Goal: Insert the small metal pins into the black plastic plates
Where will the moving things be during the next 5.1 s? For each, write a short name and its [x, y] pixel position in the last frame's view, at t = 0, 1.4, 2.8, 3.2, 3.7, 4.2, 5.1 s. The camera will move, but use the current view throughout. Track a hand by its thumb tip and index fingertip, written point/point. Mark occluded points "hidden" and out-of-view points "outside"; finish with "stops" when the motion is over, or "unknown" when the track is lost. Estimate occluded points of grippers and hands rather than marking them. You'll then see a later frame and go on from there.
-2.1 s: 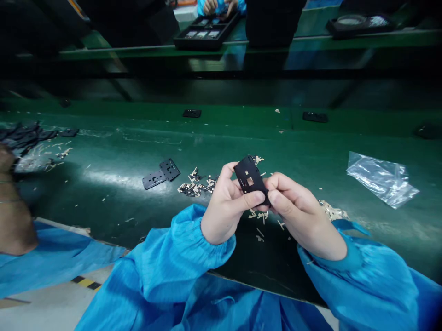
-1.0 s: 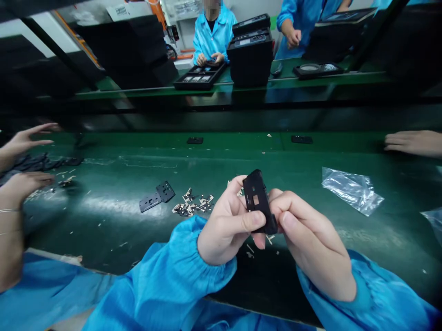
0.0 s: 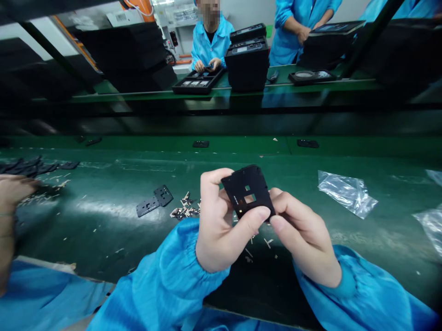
black plastic plate: [249, 194] hidden [280, 140] stops
left hand: [270, 208]/[237, 180] [209, 182]/[210, 179] [242, 188]/[239, 180] [247, 187]/[243, 182] [246, 189]/[242, 185] [243, 192]/[242, 186] [243, 194]/[242, 186]
right hand: [271, 216]/[276, 231] [279, 152]/[281, 152] [245, 191]/[244, 192] [248, 189]/[246, 192] [250, 189]/[247, 194] [251, 190]/[248, 194] [249, 191]/[251, 198]

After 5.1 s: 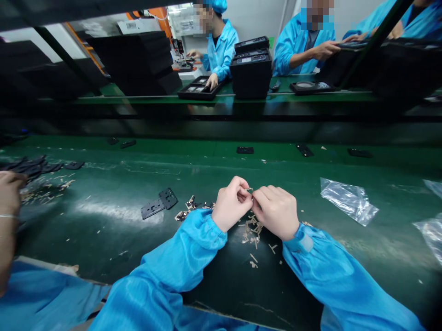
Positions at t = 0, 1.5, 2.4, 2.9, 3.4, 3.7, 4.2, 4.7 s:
black plastic plate: [245, 150] [245, 150] [245, 150] [271, 150] [249, 170] [245, 197] [245, 185] [249, 191]
small black pin strip with backing: [251, 191] [253, 193] [253, 198] hidden hidden hidden [262, 194] [264, 199]
left hand: [249, 198]/[248, 191] [248, 195]/[252, 190] [254, 197]/[250, 189] [246, 187]/[245, 183] [241, 181]/[238, 172] [249, 194]/[251, 186] [246, 184]/[235, 182] [248, 196]/[239, 191]
right hand: [255, 196]/[256, 203] [257, 195]/[253, 198] [259, 198]/[256, 202] [273, 151]/[274, 145] [264, 170]/[250, 149] [263, 192]/[240, 178] [269, 197]/[271, 203] [270, 201]/[271, 208]

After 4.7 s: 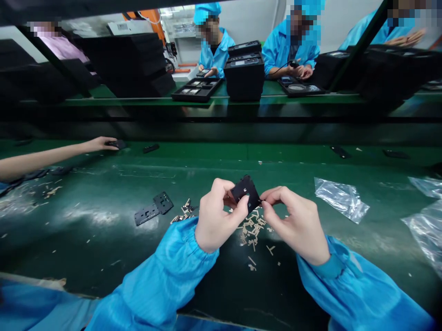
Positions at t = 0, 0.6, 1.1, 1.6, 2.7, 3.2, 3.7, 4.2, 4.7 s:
black plastic plate: [246, 194] [247, 194] [249, 195] [249, 195] [251, 199] stops
left hand: [245, 198]/[236, 194] [247, 199]/[241, 194] [248, 201]/[244, 194] [248, 201]/[241, 193] [243, 197]/[235, 188] [242, 197]/[234, 187] [250, 194]/[240, 188] [252, 197]/[245, 196] [249, 194]/[242, 195]
right hand: [267, 203]/[268, 210] [265, 204]/[266, 209] [265, 204]/[267, 209] [266, 206]/[268, 211] [267, 215]/[271, 223] [261, 217]/[267, 220] [263, 212]/[267, 220] [269, 207]/[269, 214] [268, 207]/[264, 205]

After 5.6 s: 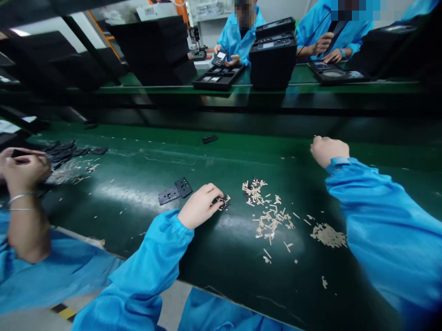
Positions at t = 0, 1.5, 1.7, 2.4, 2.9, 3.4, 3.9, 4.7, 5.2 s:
left hand: [222, 200]/[223, 199] [283, 192]/[274, 195] [281, 187]/[271, 195] [272, 196]/[274, 201] [273, 195]/[274, 202] [270, 195]/[274, 201] [272, 194]/[278, 201] [268, 192]/[273, 199] [269, 197]/[274, 198]
right hand: [307, 143]/[312, 150] [288, 199]/[279, 200] [284, 201]/[273, 201] [280, 195]/[275, 194] [282, 195]/[275, 195] [280, 195]/[273, 196] [285, 195]/[280, 198] [295, 193]/[293, 201] [283, 196]/[284, 188]

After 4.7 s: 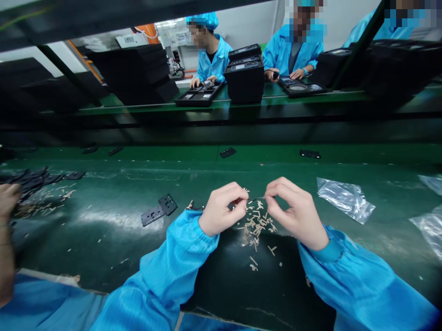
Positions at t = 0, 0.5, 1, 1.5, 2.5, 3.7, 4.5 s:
black plastic plate: [167, 204] [167, 204] [167, 204] [167, 204] [176, 191] [263, 204] [264, 205]
small black pin strip with backing: [261, 198] [250, 197] [253, 200] [253, 201] [251, 199] [272, 193] [275, 192]
left hand: [244, 200]/[249, 206] [246, 204]/[249, 205] [245, 204]/[249, 208] [203, 197]/[203, 190] [175, 191]/[174, 176] [260, 215]/[258, 217] [258, 214]/[260, 217]
right hand: [267, 198]/[265, 206] [257, 202]/[257, 194] [259, 200]/[260, 207] [259, 200]/[260, 205] [256, 207]/[254, 203] [277, 195]/[278, 200] [278, 195]/[277, 199]

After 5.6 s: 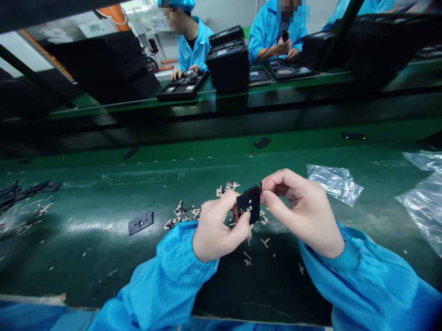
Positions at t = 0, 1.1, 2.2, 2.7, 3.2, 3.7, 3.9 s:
black plastic plate: [249, 205] [249, 208] [242, 211] [242, 213] [239, 220] [243, 225] [241, 205]
left hand: [246, 214]/[247, 214] [246, 216]/[245, 217] [243, 205]/[240, 207] [246, 211]/[239, 212] [244, 221]/[237, 225] [244, 221]/[237, 227] [247, 205]/[243, 207]
right hand: [266, 192]/[266, 195] [266, 194]/[268, 199] [254, 207]/[259, 211] [253, 215]/[256, 225] [248, 230]/[256, 242] [250, 228]/[256, 240] [252, 205]/[257, 220]

